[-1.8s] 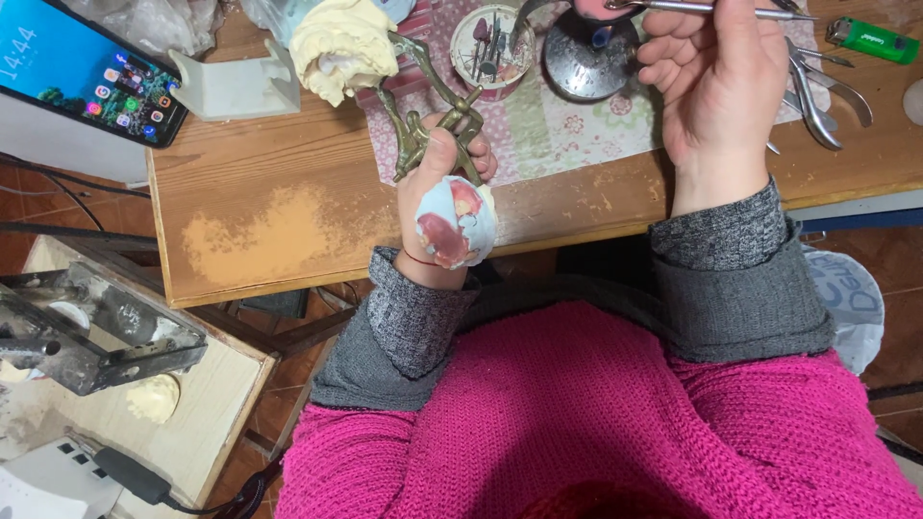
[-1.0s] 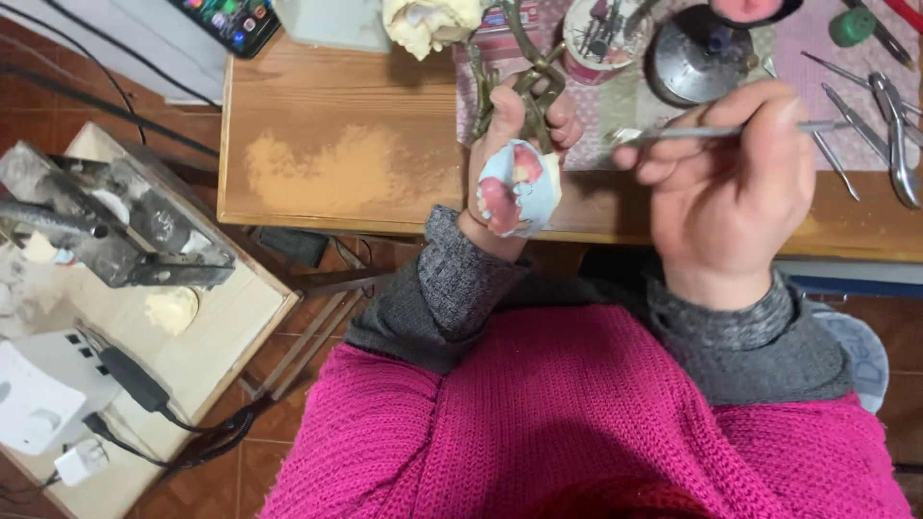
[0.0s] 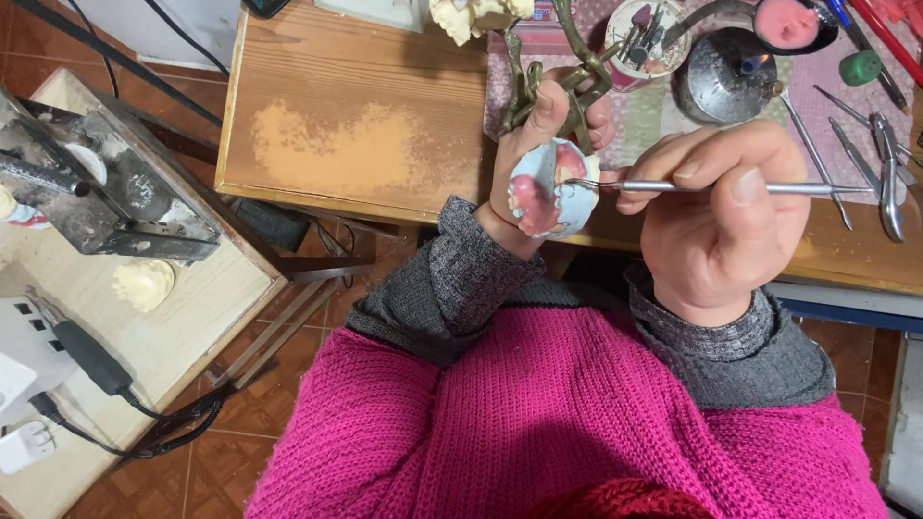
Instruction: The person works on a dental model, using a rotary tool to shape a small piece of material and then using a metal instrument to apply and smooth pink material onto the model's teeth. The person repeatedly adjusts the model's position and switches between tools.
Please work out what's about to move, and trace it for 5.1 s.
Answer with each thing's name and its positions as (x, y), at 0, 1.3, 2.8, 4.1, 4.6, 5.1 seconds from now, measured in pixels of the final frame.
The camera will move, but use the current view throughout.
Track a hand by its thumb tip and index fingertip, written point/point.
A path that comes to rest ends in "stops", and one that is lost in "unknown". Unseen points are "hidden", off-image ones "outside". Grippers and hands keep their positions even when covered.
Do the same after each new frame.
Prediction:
brass articulator with dental models: (574, 87) (551, 90) (556, 90) (576, 90) stops
metal wax spatula: (718, 187) (878, 72) (833, 91) (687, 183) (696, 193) (693, 182)
left hand: (540, 89)/(596, 94) (514, 97)/(560, 101) (514, 97)/(560, 99) (535, 96)/(595, 103) (536, 100)/(587, 86) (535, 100)/(587, 80)
right hand: (752, 175)/(691, 188) (915, 63)/(862, 69) (886, 77)/(828, 91) (736, 168)/(677, 184) (743, 185)/(684, 196) (745, 177)/(680, 187)

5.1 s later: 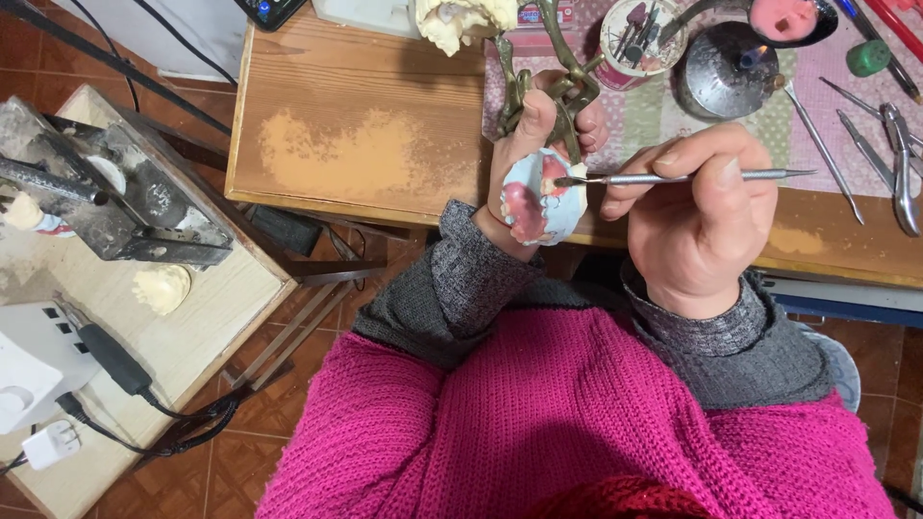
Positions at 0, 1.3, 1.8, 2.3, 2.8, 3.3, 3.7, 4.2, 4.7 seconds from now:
metal wax spatula: (684, 177) (707, 211) (709, 215) (895, 69) (874, 70) (714, 187) (693, 194) (691, 183) (695, 226)
left hand: (526, 100)/(579, 79) (528, 92)/(582, 88) (528, 92)/(580, 98) (518, 96)/(566, 103) (507, 99)/(552, 100) (522, 90)/(573, 101) (524, 90)/(580, 83) stops
right hand: (734, 170)/(671, 183) (729, 223)/(681, 197) (729, 222)/(685, 200) (913, 76)/(860, 81) (911, 64)/(853, 70) (766, 181)/(704, 186) (726, 190)/(676, 197) (728, 183)/(676, 187) (718, 239)/(676, 208)

